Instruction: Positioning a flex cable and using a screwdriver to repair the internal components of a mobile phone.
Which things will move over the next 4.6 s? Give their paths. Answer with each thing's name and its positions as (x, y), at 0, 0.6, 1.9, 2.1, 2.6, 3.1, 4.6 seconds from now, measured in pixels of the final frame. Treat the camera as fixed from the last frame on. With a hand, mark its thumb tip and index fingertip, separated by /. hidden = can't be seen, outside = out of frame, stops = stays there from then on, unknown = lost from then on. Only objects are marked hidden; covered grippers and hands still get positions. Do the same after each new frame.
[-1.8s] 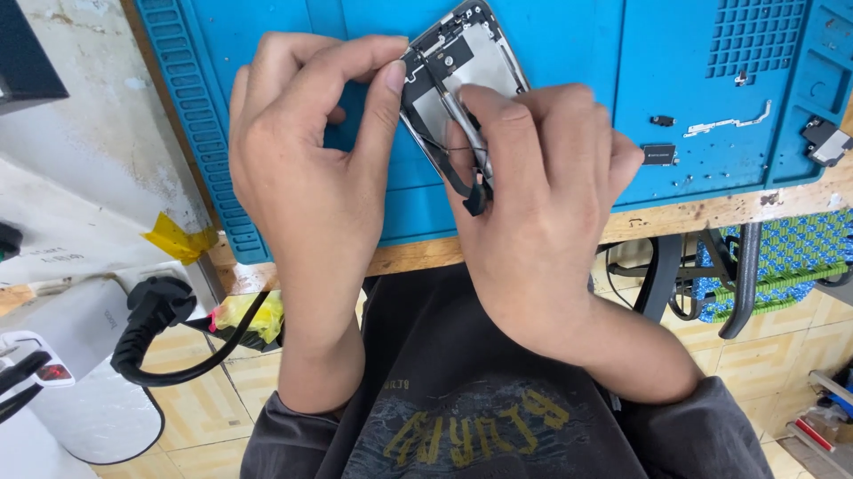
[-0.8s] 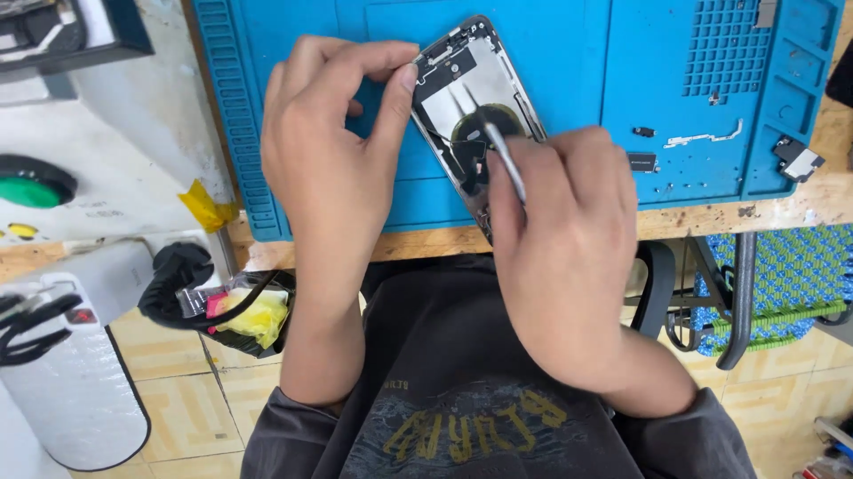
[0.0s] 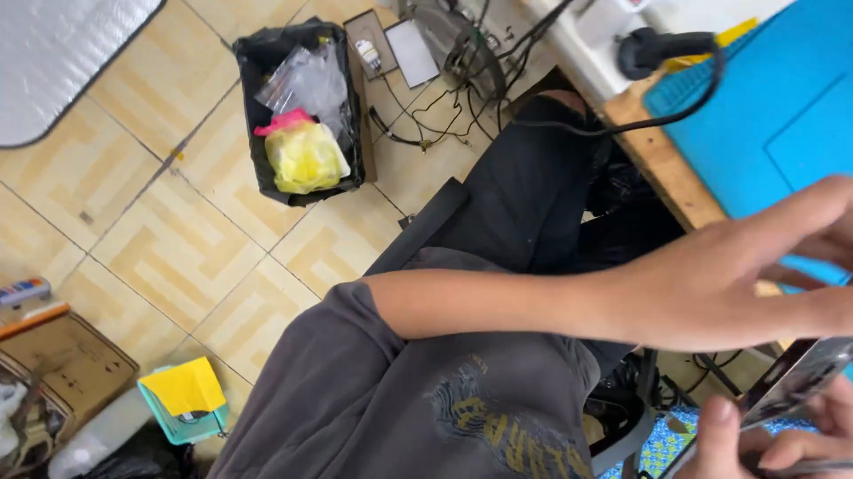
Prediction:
open phone housing: (793, 383) (312, 155) (407, 135) (375, 124) (481, 271) (560, 378) (566, 429)
silver precision screwdriver: (813, 467) (494, 283) (519, 281) (530, 261) (526, 284) (676, 387) (714, 383)
black charging cable with yellow tape: (424, 142) (424, 142) (421, 119) (418, 102) (575, 177) (668, 285) (671, 331)
left hand: (833, 298)/outside (309, 118)/(337, 112) (421, 140)/(407, 147) (405, 122)/(394, 141) (505, 266)/(541, 226) (607, 371)/(624, 307) (582, 381)/(600, 428)
right hand: (718, 387)/(776, 434) (467, 274)/(479, 306) (492, 281)/(513, 298) (500, 263)/(487, 252) (485, 297)/(491, 260) (651, 394)/(624, 388) (659, 379)/(654, 366)

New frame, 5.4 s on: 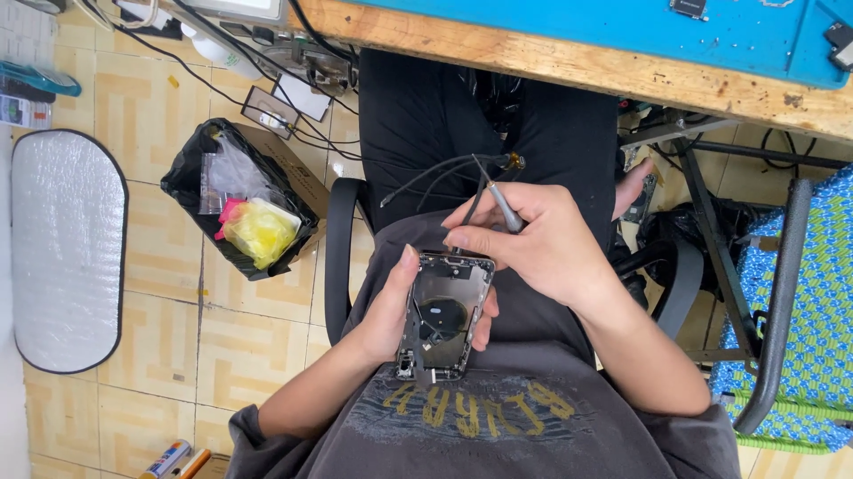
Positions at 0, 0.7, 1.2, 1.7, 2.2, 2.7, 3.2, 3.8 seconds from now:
open phone housing: (444, 315) (502, 257) (486, 246) stops
silver precision screwdriver: (500, 200) (532, 239) (502, 222) (494, 223) (490, 221) (501, 222) (503, 228) (513, 246)
black charging cable with yellow tape: (508, 162) (523, 142) (496, 130) (489, 126) (490, 125) (492, 124) (489, 129) (487, 132)
left hand: (397, 244)/(481, 269) (443, 195)/(518, 164) (419, 204)/(493, 159) (419, 205)/(493, 161) (414, 205)/(494, 164) (426, 202)/(506, 176) (428, 203)/(509, 179) (427, 204)/(512, 185)
right hand: (451, 234)/(452, 217) (540, 288)/(561, 210) (521, 252)/(523, 226) (515, 254)/(511, 228) (506, 254)/(517, 224) (515, 237)/(520, 248) stops

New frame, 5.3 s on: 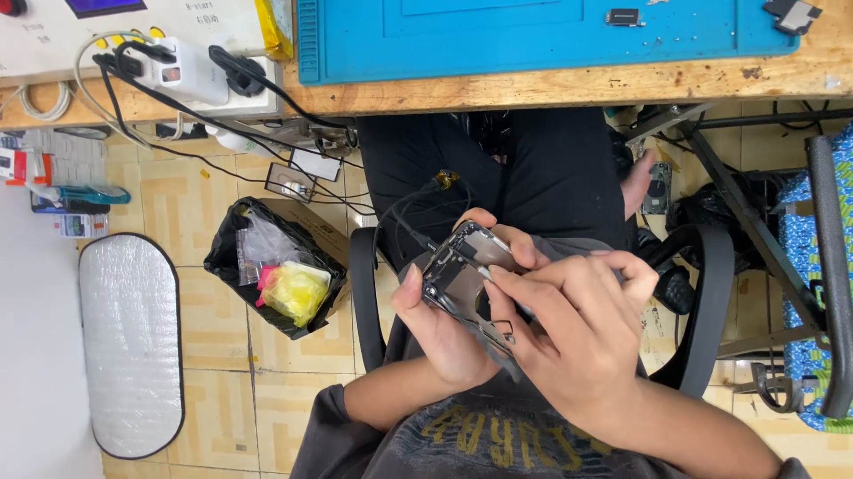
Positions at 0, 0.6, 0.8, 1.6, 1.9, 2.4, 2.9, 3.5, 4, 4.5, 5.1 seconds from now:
open phone housing: (477, 282) (466, 287) (466, 282) (455, 275) (454, 277) (457, 277) (459, 278) (466, 276) stops
silver precision screwdriver: (482, 271) (485, 286) (486, 281) (448, 279) (448, 280) (453, 281) (452, 281) (462, 282) stops
black charging cable with yellow tape: (444, 180) (426, 182) (428, 184) (424, 187) (421, 187) (423, 188) (425, 187) (429, 185) (427, 185) (428, 184) (437, 187)
left hand: (411, 267)/(489, 229) (402, 264)/(475, 226) (402, 265)/(476, 227) (392, 265)/(458, 219) (390, 266)/(457, 220) (393, 268)/(459, 222) (394, 269)/(460, 223) (402, 268)/(468, 223) stops
right hand: (499, 279)/(497, 272) (484, 278)/(489, 279) (480, 280)/(486, 276) (472, 285)/(459, 277) (474, 288)/(460, 278) (484, 288)/(465, 279) (476, 289)/(462, 279) (465, 286)/(473, 282) (470, 284)/(472, 286) (476, 281)/(474, 285) (474, 278)/(468, 280)

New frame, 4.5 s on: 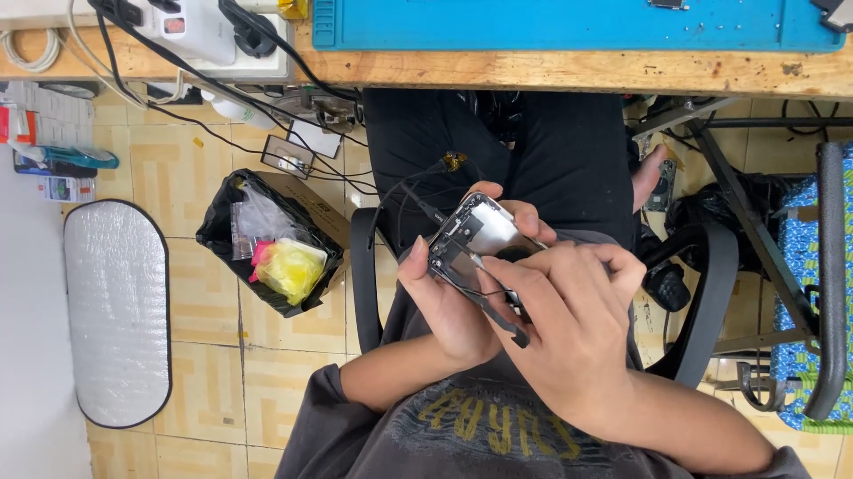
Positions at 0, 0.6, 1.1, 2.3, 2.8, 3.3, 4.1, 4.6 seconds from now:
open phone housing: (486, 258) (488, 259) (487, 259) (480, 267) (481, 263) (481, 261) (494, 271) (489, 279)
silver precision screwdriver: (477, 262) (481, 263) (479, 262) (490, 249) (485, 246) (484, 243) (534, 272) outside
black charging cable with yellow tape: (453, 161) (462, 165) (461, 162) (462, 159) (460, 159) (461, 156) (493, 174) (513, 178)
left hand: (419, 239)/(498, 202) (420, 241)/(497, 203) (418, 242)/(498, 206) (410, 242)/(484, 201) (412, 243)/(489, 201) (413, 241)/(491, 198) (418, 244)/(485, 194) (420, 221)/(502, 195)
right hand: (498, 266)/(495, 271) (496, 264)/(489, 265) (496, 265)/(488, 263) (504, 256)/(505, 248) (500, 257)/(495, 245) (501, 253)/(494, 244) (563, 272)/(563, 267) outside

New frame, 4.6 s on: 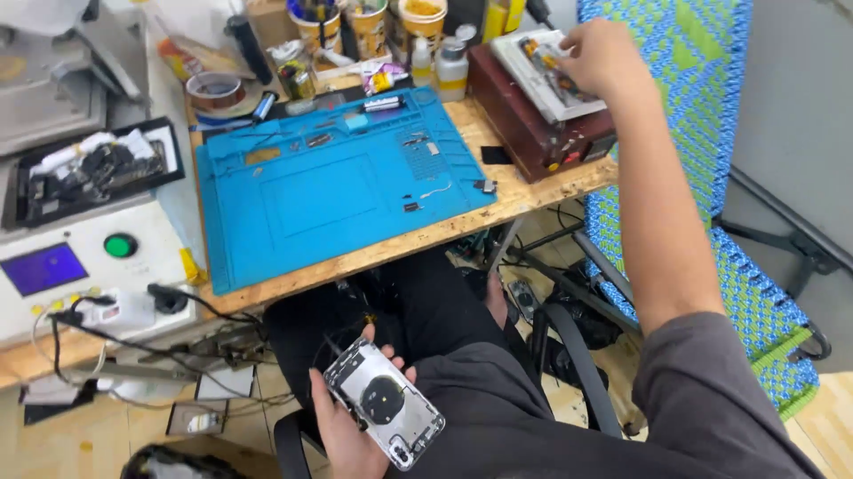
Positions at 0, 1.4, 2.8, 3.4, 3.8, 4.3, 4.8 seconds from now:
open phone housing: (384, 402) outside (321, 181) (328, 184) stops
left hand: (312, 374)/(367, 337) outside (359, 215)/(280, 190) (355, 226)/(302, 187) (355, 215)/(347, 198) (359, 214)/(355, 198) (359, 209)/(355, 197)
right hand: (562, 62)/(566, 55) (100, 460)/(74, 469) (380, 330)/(368, 336) (413, 261)/(408, 275) (374, 242)/(369, 240) (381, 237)/(374, 234) (373, 228)/(366, 218)

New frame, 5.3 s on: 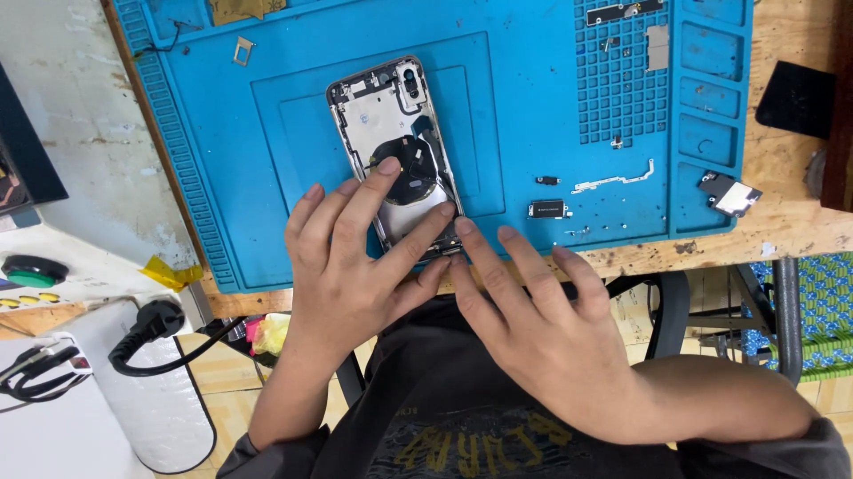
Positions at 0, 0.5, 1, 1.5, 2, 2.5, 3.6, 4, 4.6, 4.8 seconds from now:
open phone housing: (396, 160) (396, 162) (401, 170) (384, 156) (376, 149) (375, 157) (394, 154) (393, 154) (389, 166) (387, 166)
left hand: (454, 255)/(450, 202) (445, 254)/(447, 194) (449, 188)/(441, 187) (422, 175)/(430, 175) (401, 166)/(408, 170) (394, 256)/(386, 244) (435, 240)/(449, 232) (430, 238)/(449, 230) (437, 264)/(441, 237) (438, 266)/(443, 238)
right hand: (466, 288)/(464, 265) (451, 289)/(455, 262) (446, 289)/(456, 276) (426, 318)/(448, 274) (413, 293)/(445, 268) (411, 314)/(443, 277) (622, 338)/(613, 328) (590, 344)/(583, 335) (477, 321)/(480, 310) (472, 322)/(475, 310)

